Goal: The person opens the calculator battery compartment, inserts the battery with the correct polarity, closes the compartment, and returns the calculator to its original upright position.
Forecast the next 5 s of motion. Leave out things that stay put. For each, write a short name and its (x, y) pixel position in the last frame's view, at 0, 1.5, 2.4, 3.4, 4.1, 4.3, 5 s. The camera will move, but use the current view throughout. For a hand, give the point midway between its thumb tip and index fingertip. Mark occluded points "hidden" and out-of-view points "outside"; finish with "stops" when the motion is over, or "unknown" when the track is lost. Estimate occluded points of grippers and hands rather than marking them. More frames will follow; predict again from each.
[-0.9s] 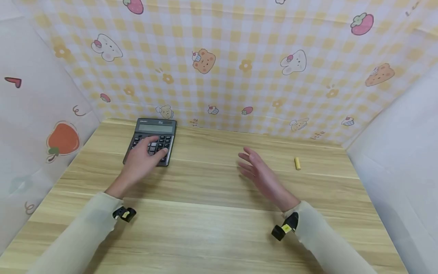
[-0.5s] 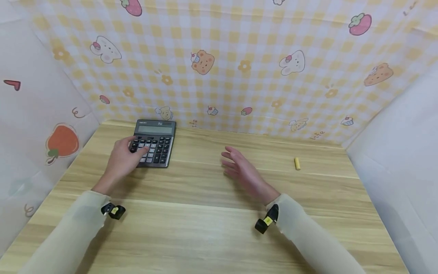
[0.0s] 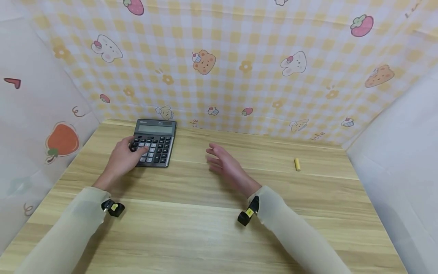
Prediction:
dark gray desktop calculator: (152, 142) (156, 143) (171, 154) (199, 170) (215, 178) (218, 179) (228, 184)
left hand: (133, 141) (139, 143) (152, 151) (180, 172) (194, 179) (196, 180) (209, 185)
right hand: (210, 146) (174, 151) (193, 159) (220, 173) (237, 181) (239, 182) (251, 187)

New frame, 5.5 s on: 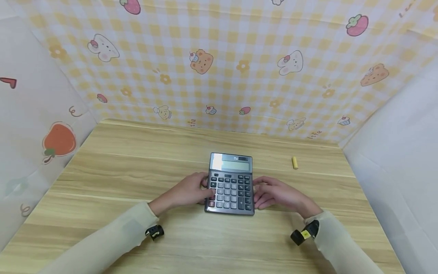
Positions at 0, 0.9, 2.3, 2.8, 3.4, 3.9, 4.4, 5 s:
dark gray desktop calculator: (230, 183) (230, 184) (232, 182) (233, 178) (232, 172) (229, 169) (227, 169) (225, 169)
left hand: (210, 185) (209, 198) (208, 203) (208, 199) (208, 191) (206, 185) stops
right hand: (252, 188) (251, 166) (251, 159) (254, 155) (257, 150) stops

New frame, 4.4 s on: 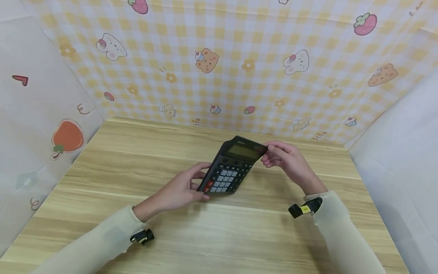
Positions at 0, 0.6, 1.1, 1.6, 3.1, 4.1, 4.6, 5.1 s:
dark gray desktop calculator: (231, 167) (229, 167) (233, 170) (234, 179) (228, 187) stops
black battery cover: hidden hidden hidden (250, 174) (245, 187) stops
left hand: (210, 182) (208, 182) (207, 188) (205, 189) (199, 189) (199, 193) stops
right hand: (263, 148) (263, 149) (262, 152) (261, 159) (252, 171) (250, 173) stops

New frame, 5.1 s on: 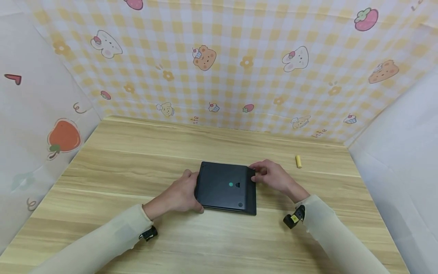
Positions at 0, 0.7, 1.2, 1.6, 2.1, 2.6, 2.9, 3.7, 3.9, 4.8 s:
left hand: (199, 193) (199, 193) (200, 185) (209, 179) (220, 185) stops
right hand: (249, 174) (249, 173) (250, 172) (246, 175) (235, 187) stops

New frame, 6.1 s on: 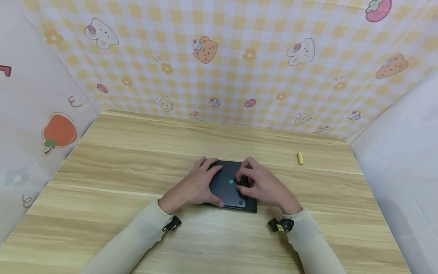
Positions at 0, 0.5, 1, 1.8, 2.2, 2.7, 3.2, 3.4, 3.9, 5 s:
black battery cover: (244, 181) (245, 182) (246, 182) (249, 181) (254, 178) (263, 175) (270, 173) (274, 172) (280, 172) (288, 173)
right hand: (235, 186) (236, 188) (238, 186) (242, 183) (249, 180) (260, 178) (268, 176) (271, 175) (278, 175) (284, 176)

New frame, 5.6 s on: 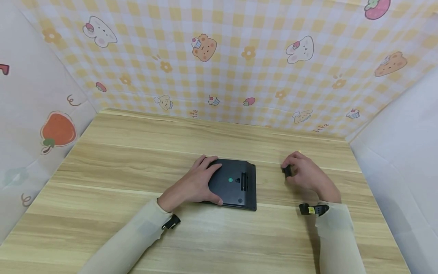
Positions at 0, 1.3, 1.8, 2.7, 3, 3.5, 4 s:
right hand: (284, 175) (298, 160) (305, 153) (296, 155) stops

